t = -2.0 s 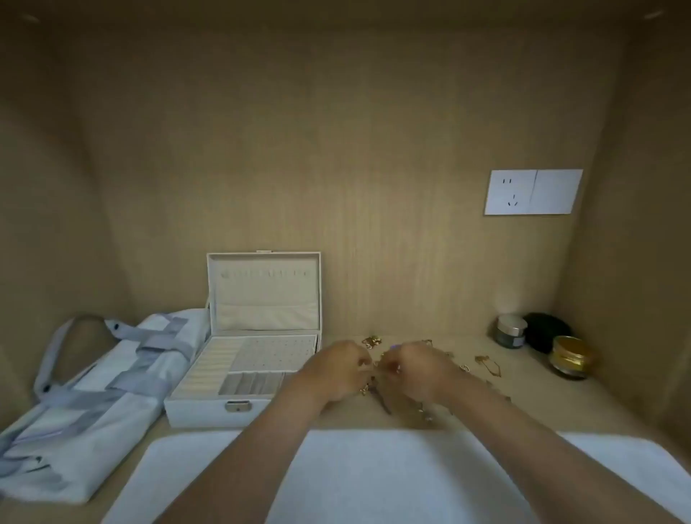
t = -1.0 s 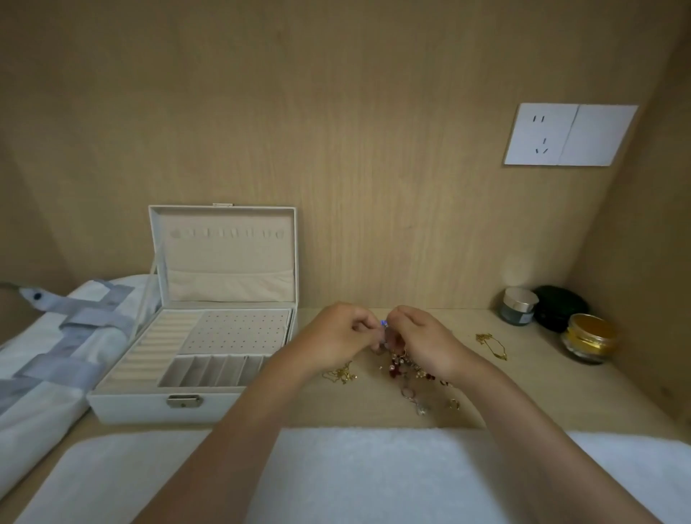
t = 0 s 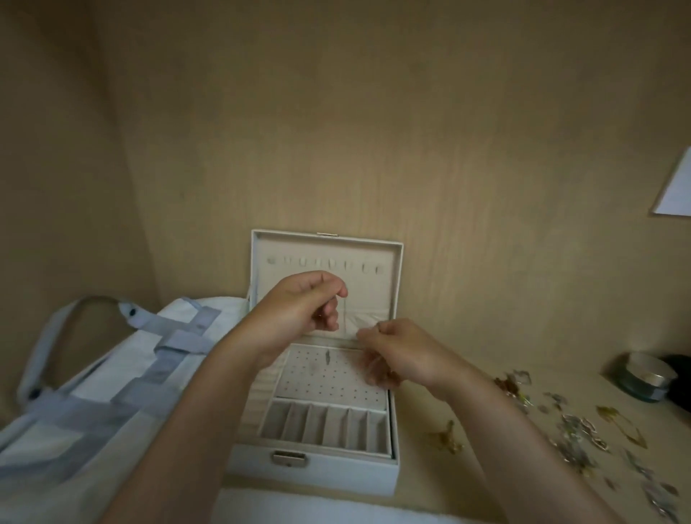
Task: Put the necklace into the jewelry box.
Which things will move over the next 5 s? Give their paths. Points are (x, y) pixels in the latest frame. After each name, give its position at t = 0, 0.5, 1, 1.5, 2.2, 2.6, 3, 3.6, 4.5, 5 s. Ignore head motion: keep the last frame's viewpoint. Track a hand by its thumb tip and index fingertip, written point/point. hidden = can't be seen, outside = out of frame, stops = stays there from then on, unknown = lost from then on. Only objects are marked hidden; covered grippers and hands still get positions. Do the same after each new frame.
thin silver pendant necklace: (337, 338) (286, 357) (296, 339) (284, 338) (280, 320) (277, 320) (261, 327) (289, 275) (295, 292) (276, 282)
left hand: (338, 285)/(345, 299) (288, 285)/(294, 298) (269, 297)/(274, 310) (288, 281)/(303, 281) (246, 255)/(248, 270) (252, 275)/(249, 292) (273, 290)/(283, 292) (305, 315)/(315, 313) (282, 317)/(290, 302) (283, 334)/(286, 316)
right hand: (358, 330)/(361, 353) (325, 304)/(314, 313) (340, 288)/(331, 305) (294, 261)/(293, 281) (283, 244)/(289, 255) (285, 273)/(290, 283) (264, 310)/(251, 312) (295, 284)/(289, 293) (308, 266)/(303, 277) (292, 268)/(283, 273)

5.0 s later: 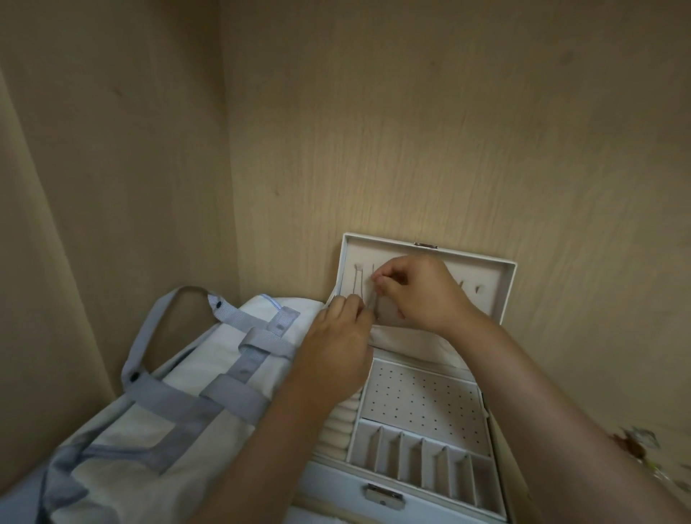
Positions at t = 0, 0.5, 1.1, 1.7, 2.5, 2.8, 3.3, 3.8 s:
rose-gold necklace with charms: (550, 406) (550, 406) (550, 406) (552, 410) (579, 392) (566, 393) (458, 375) (403, 368)
left hand: (365, 347)/(369, 328) (367, 340)/(368, 324) (520, 361)/(520, 342) (558, 419)/(553, 413) (584, 377)/(580, 376) (567, 350)/(571, 362) (438, 292)/(447, 307) (387, 303)/(388, 317)
right hand: (381, 277)/(370, 282) (376, 333)/(366, 320) (568, 366)/(549, 353) (568, 412)/(551, 407) (590, 357)/(576, 357) (578, 348)/(560, 350) (495, 304)/(477, 302) (443, 353)/(427, 361)

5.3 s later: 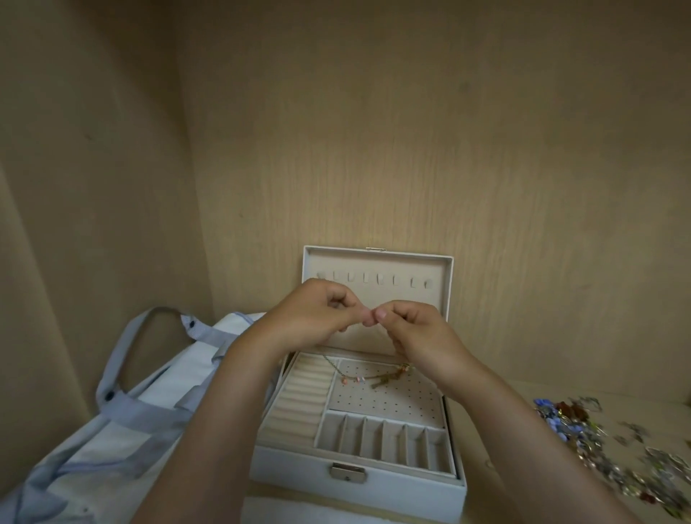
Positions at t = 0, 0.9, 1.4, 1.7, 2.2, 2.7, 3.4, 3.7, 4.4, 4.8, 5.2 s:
rose-gold necklace with charms: (365, 370) (349, 344) (347, 347) (349, 350) (371, 343) (363, 341) (347, 304) (339, 306) (336, 301) (336, 297) (337, 295)
left hand: (372, 310)/(366, 320) (311, 279)/(311, 286) (323, 295)/(324, 300) (340, 296)/(345, 295) (363, 333)/(371, 331) (363, 307)/(364, 315) (334, 335)/(338, 312) (332, 328)/(333, 318) (332, 322)/(334, 313) (334, 324)/(336, 312) (421, 340)/(424, 328)
right hand: (379, 309)/(364, 324) (344, 260)/(346, 268) (337, 305)/(344, 316) (328, 317)/(323, 327) (363, 308)/(364, 324) (357, 343)/(357, 345) (355, 286)/(351, 298) (348, 298)/(337, 300) (338, 319)/(335, 317) (342, 326)/(334, 322) (436, 337)/(429, 326)

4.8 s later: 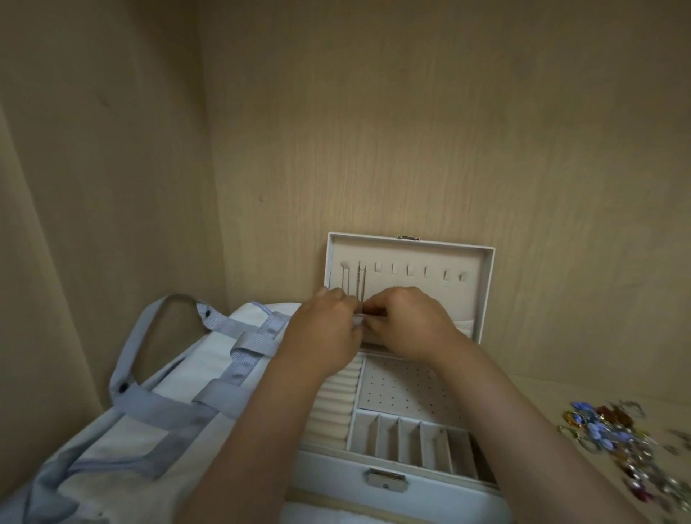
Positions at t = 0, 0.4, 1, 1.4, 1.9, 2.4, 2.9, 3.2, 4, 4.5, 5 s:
thin yellow-gold pendant necklace: hidden (564, 479) (564, 479) (569, 481) (579, 470) (565, 378) (468, 325) (436, 320) (439, 364) (426, 341) (382, 322)
left hand: (360, 317)/(360, 304) (460, 336)/(461, 323) (546, 447)/(541, 452) (574, 465)/(569, 462) (574, 441)/(576, 448) (526, 328)/(531, 336) (418, 321)/(423, 329) (400, 335)/(407, 346) (453, 302)/(465, 310) (408, 283)/(420, 296) (380, 287)/(375, 298)
right hand: (368, 319)/(358, 314) (475, 333)/(466, 321) (570, 463)/(549, 455) (584, 451)/(581, 456) (574, 435)/(570, 441) (559, 374)/(549, 385) (512, 296)/(510, 320) (477, 284)/(466, 294) (454, 299)/(454, 319) (449, 311)/(439, 320) (413, 269)/(409, 275)

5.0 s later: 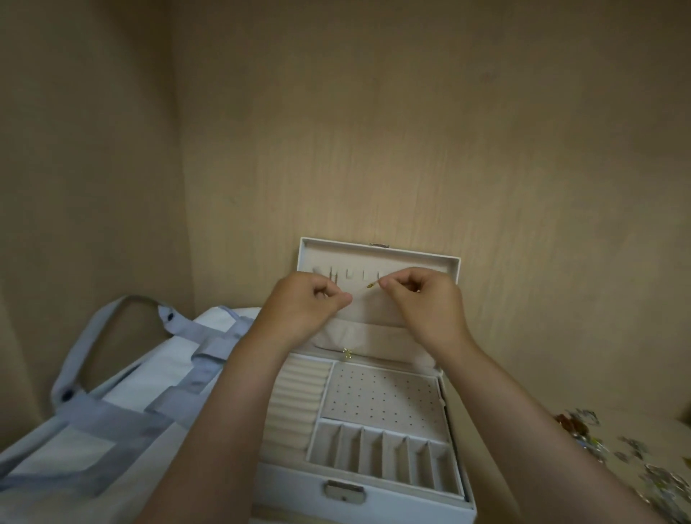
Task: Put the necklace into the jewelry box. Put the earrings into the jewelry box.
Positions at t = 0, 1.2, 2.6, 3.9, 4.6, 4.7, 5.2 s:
thin yellow-gold pendant necklace: (351, 330) (347, 322) (350, 325) (351, 296) stops
red-brown drop earring: hidden hidden hidden hidden (572, 425) (572, 425) (551, 416)
red-brown drop earring: hidden hidden hidden hidden (587, 429) (587, 429) (574, 419)
left hand: (351, 294)/(345, 305) (340, 293)/(338, 309) (359, 304)/(364, 310) (342, 319)/(344, 318) (535, 377)/(536, 375) (553, 394)/(553, 392) (550, 423)/(550, 412)
right hand: (384, 277)/(380, 282) (353, 305)/(350, 323) (346, 329)/(348, 338) (357, 325)/(346, 316) (575, 391)/(559, 377) (585, 400)/(565, 386) (567, 429)/(566, 424)

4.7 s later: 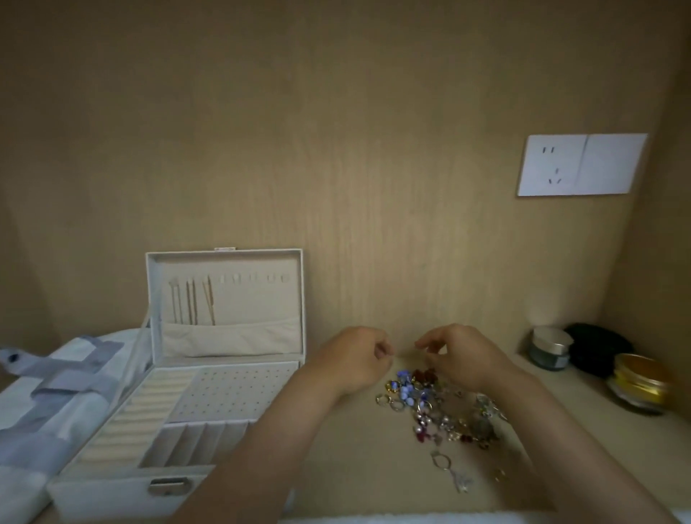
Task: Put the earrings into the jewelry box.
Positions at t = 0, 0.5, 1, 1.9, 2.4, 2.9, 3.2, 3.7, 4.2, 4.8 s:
red-brown drop earring: (419, 376) (403, 373) (417, 352) (393, 333) (290, 357) (139, 431) (140, 454) (151, 458) stops
red-brown drop earring: (430, 376) (419, 371) (431, 373) (415, 345) (319, 353) (154, 398) (158, 413) (162, 441) (159, 447) (159, 447)
left hand: (390, 354)/(395, 352) (401, 379)/(406, 370) (417, 337)/(424, 330) (404, 333)/(399, 331) (297, 335)/(304, 332) (149, 413)/(150, 411) (147, 435)/(151, 425) (155, 448)/(163, 445) (154, 445)/(160, 448) (154, 446)/(148, 456)
right hand: (427, 353)/(415, 344) (420, 380)/(417, 377) (417, 351)/(421, 339) (415, 340)/(407, 340) (320, 345)/(311, 341) (163, 383)/(163, 379) (170, 396)/(161, 394) (167, 425)/(159, 420) (165, 427)/(161, 425) (165, 425)/(164, 430)

